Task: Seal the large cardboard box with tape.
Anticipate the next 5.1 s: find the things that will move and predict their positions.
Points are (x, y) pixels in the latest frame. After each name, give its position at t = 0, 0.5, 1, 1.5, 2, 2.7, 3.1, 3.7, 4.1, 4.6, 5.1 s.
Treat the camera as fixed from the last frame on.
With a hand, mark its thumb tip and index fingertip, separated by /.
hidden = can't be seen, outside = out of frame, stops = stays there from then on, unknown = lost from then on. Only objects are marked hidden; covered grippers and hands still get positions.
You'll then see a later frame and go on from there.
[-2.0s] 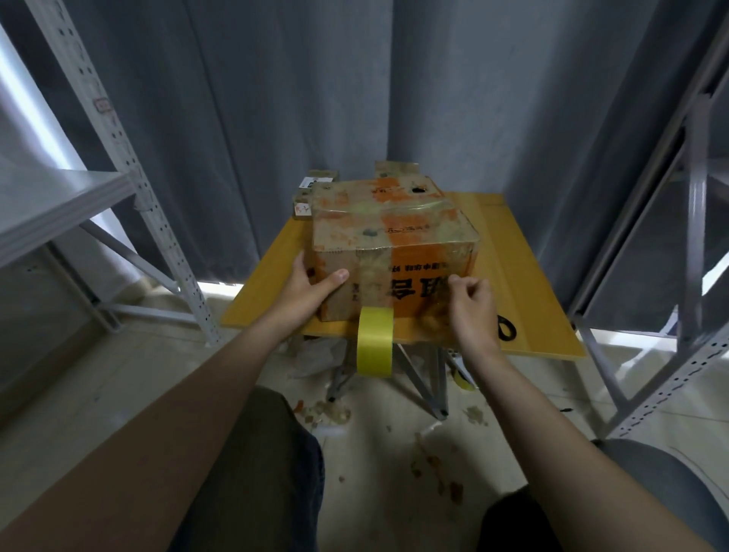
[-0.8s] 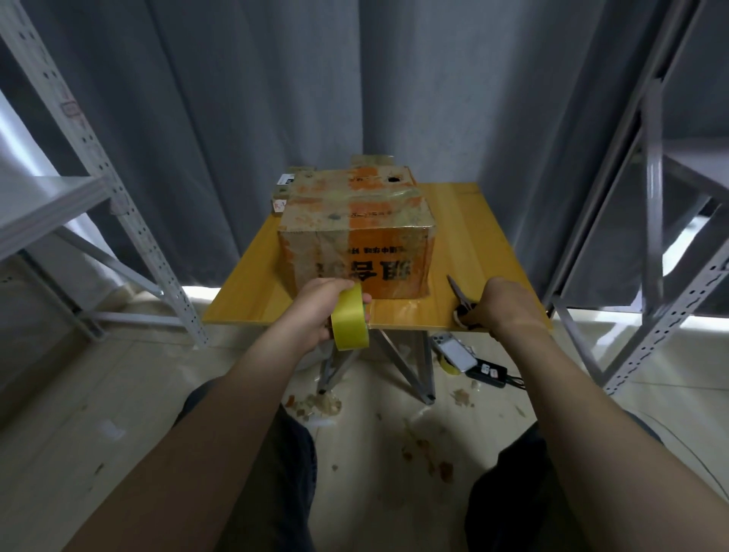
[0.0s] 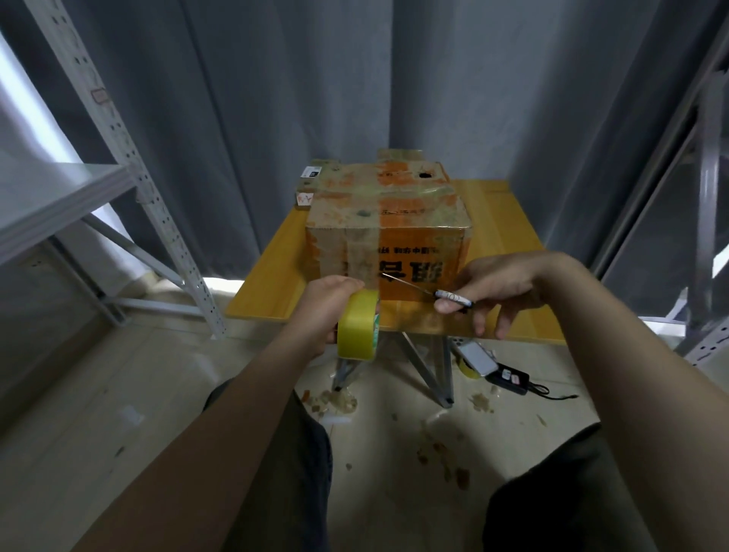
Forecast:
large cardboard box with orange print: (387, 229) (387, 229) (387, 229) (387, 229) (387, 229) (387, 229) (387, 229) (387, 229) (387, 229) (391, 228) (395, 247)
roll of yellow tape: (359, 324) (359, 325) (356, 339) (383, 329) (447, 299) (431, 270) (431, 263) (512, 158) (506, 235) (495, 231) (495, 231)
black-handled scissors: (433, 294) (392, 275) (397, 288) (441, 204) (495, 295) (496, 302) stops
left hand: (360, 281)/(365, 285) (362, 281)/(364, 286) (363, 298)/(364, 303) (384, 283)/(394, 288) (431, 252)/(449, 255) (407, 218)/(408, 204) (400, 215)/(404, 211) (476, 134)/(479, 129) (434, 144)/(437, 130) (339, 209)/(307, 193) (339, 181)/(326, 162)
right hand: (438, 313)/(449, 320) (400, 291)/(414, 292) (405, 305)/(420, 301) (440, 216)/(455, 205) (491, 301)/(505, 309) (418, 223)/(423, 222) (416, 226)/(422, 220) (492, 163)/(525, 135) (502, 249)/(514, 212) (419, 166)/(428, 163) (343, 198)/(356, 185)

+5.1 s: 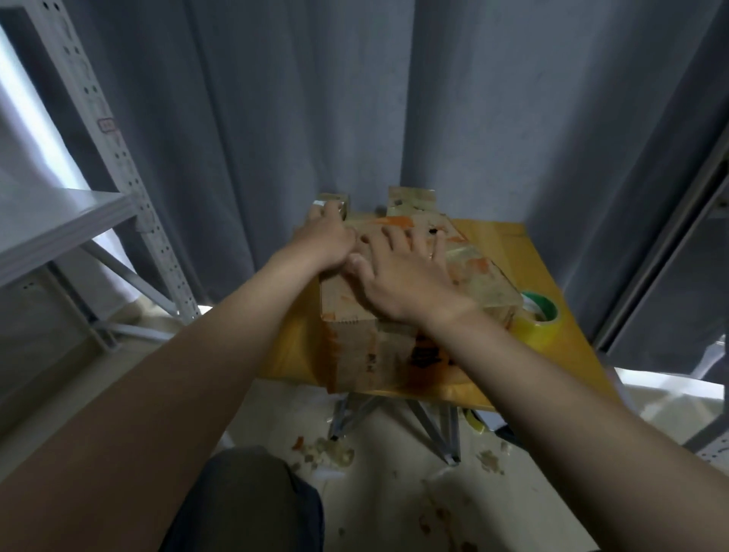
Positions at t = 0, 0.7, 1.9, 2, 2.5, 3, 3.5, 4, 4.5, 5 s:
large cardboard box with orange print: (408, 305) (405, 308) (405, 313) (408, 304) (411, 227) (405, 270) (404, 269) (402, 274) (405, 271) (422, 265)
left hand: (349, 227)/(336, 205) (341, 207)/(332, 222) (335, 215)/(329, 216) (334, 206)/(331, 209) (341, 134)/(357, 135) (342, 185)/(333, 185) (333, 176)/(324, 182) (331, 181)/(322, 176) (334, 185)/(321, 192) (341, 155)/(330, 180)
right hand: (353, 251)/(368, 234) (350, 233)/(361, 224) (410, 201)/(424, 207) (413, 189)/(429, 197) (464, 137)/(478, 154) (364, 159)/(379, 152) (341, 168)/(358, 178) (354, 177)/(358, 176) (369, 164)/(381, 165) (459, 149)/(479, 162)

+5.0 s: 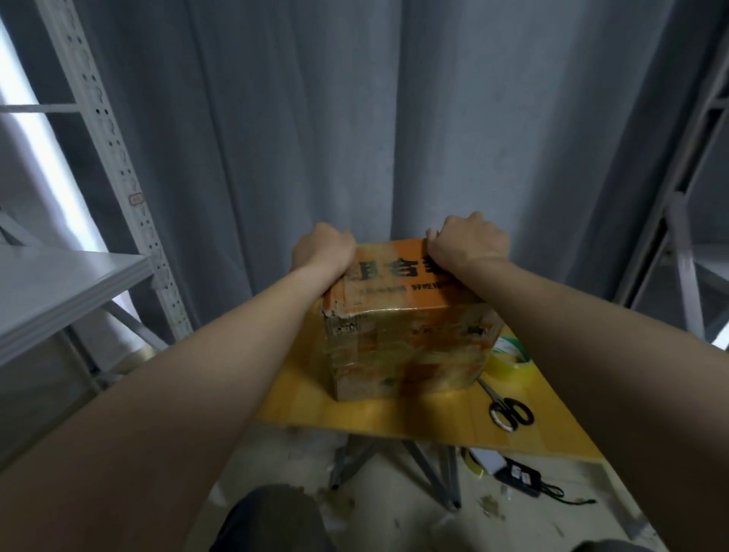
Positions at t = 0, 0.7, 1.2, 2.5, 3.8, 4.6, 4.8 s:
large cardboard box with orange print: (410, 319) (392, 366) (394, 365) (393, 377) (396, 315) (407, 326) (406, 326)
left hand: (340, 230)/(331, 248) (337, 312)/(304, 297) (331, 301)/(316, 291) (343, 283)/(342, 286) (319, 246)/(334, 243) (353, 237)/(351, 236) (347, 223)/(344, 248)
right hand: (435, 224)/(453, 232) (414, 307)/(444, 292) (334, 325)/(353, 307) (373, 267)/(376, 270) (456, 212)/(454, 228) (356, 256)/(368, 242) (361, 251)/(371, 245)

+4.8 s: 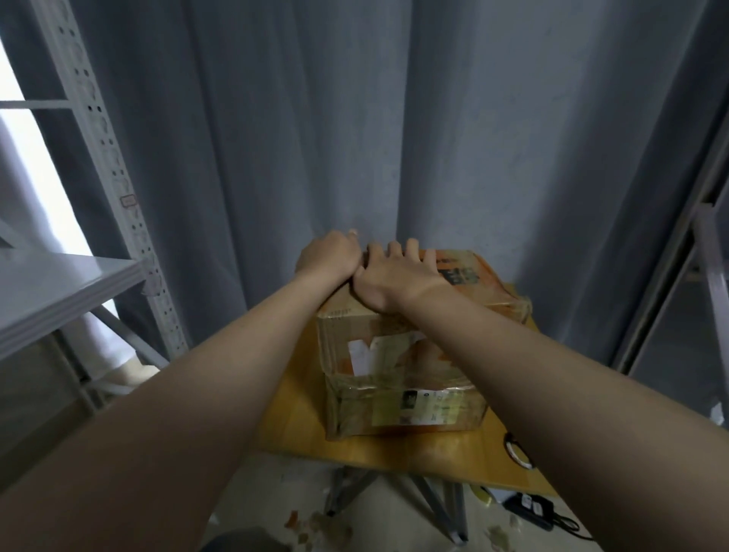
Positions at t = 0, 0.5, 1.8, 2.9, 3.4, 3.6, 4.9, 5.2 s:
large cardboard box with orange print: (412, 344) (406, 349) (376, 378) (364, 388) (375, 393) (391, 387) (368, 361) (368, 361)
roll of yellow tape: (533, 395) (533, 395) (533, 395) (533, 395) (533, 395) (533, 395) (442, 275) (441, 309)
left hand: (349, 230)/(346, 257) (346, 243)/(343, 255) (307, 352)/(310, 360) (460, 368)/(419, 313) (410, 410)/(416, 345) (396, 411)/(427, 354) (449, 292)/(445, 275) (435, 312)/(434, 307)
right hand: (364, 261)/(375, 255) (358, 243)/(371, 253) (450, 354)/(458, 373) (424, 302)/(429, 313) (452, 334)/(467, 339) (468, 352)/(487, 357) (450, 278)/(445, 286) (446, 263)/(441, 261)

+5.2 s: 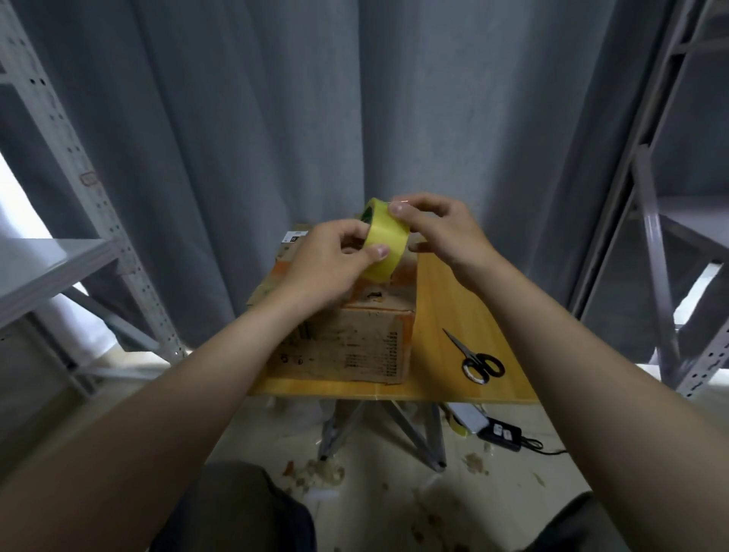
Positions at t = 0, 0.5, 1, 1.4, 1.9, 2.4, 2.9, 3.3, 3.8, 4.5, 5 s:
roll of yellow tape: (384, 239) (386, 281) (356, 346) (355, 381) (357, 374) (360, 372) (364, 373) (362, 391) (363, 416) (383, 412) (372, 414)
black-handled scissors: (475, 360) (475, 360) (475, 360) (475, 360) (475, 360) (475, 360) hidden hidden hidden (473, 360) (457, 390)
left hand: (384, 247)/(383, 244) (396, 249)/(400, 265) (379, 291)/(376, 314) (376, 328)/(372, 355) (373, 325)/(368, 342) (377, 330)/(375, 343) (379, 328)/(382, 340) (379, 338)/(380, 359) (387, 368)/(382, 389) (391, 352)/(392, 369) (380, 366)/(383, 370)
right hand: (391, 203)/(388, 203) (389, 231)/(390, 236) (387, 233)/(391, 239) (387, 233)/(391, 239) (379, 245)/(382, 250) (375, 258)/(385, 249) (332, 277)/(367, 262) (338, 266)/(375, 248) (339, 264)/(376, 247) (475, 357)/(491, 362) (470, 398)/(494, 397)

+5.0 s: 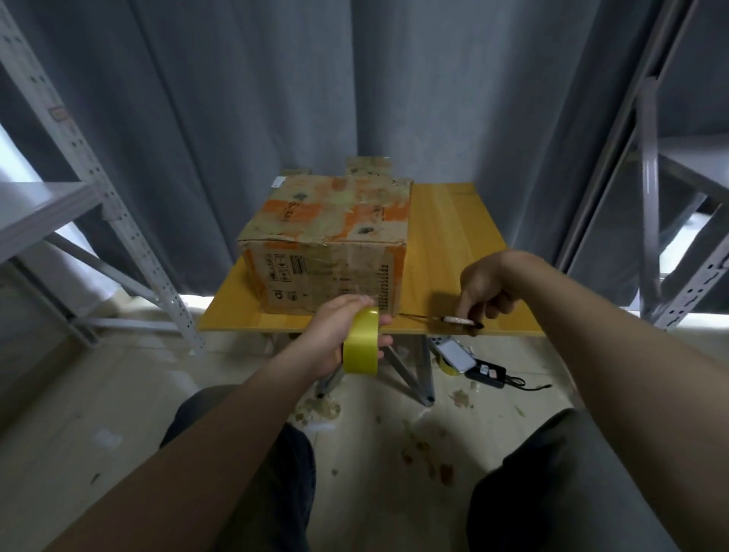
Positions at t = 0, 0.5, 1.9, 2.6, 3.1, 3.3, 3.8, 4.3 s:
roll of yellow tape: (362, 340) (357, 341) (352, 379) (374, 361) (367, 366) (369, 365) (355, 402) (368, 365)
black-handled scissors: (444, 320) (427, 306) (399, 292) (462, 292) (447, 294) (447, 294) (447, 294) hidden
left hand: (370, 300)/(373, 305) (365, 302)/(370, 307) (373, 343)/(372, 346) (396, 325)/(399, 328) (390, 330)/(393, 335) (391, 327)/(395, 332) (387, 369)/(389, 378) (387, 331)/(396, 331)
right hand: (456, 328)/(479, 326) (435, 326)/(454, 322) (403, 311)/(409, 303) (459, 301)/(460, 301) (314, 235)/(322, 195) (315, 255)/(310, 210) (329, 325)/(305, 319) (301, 255)/(289, 252)

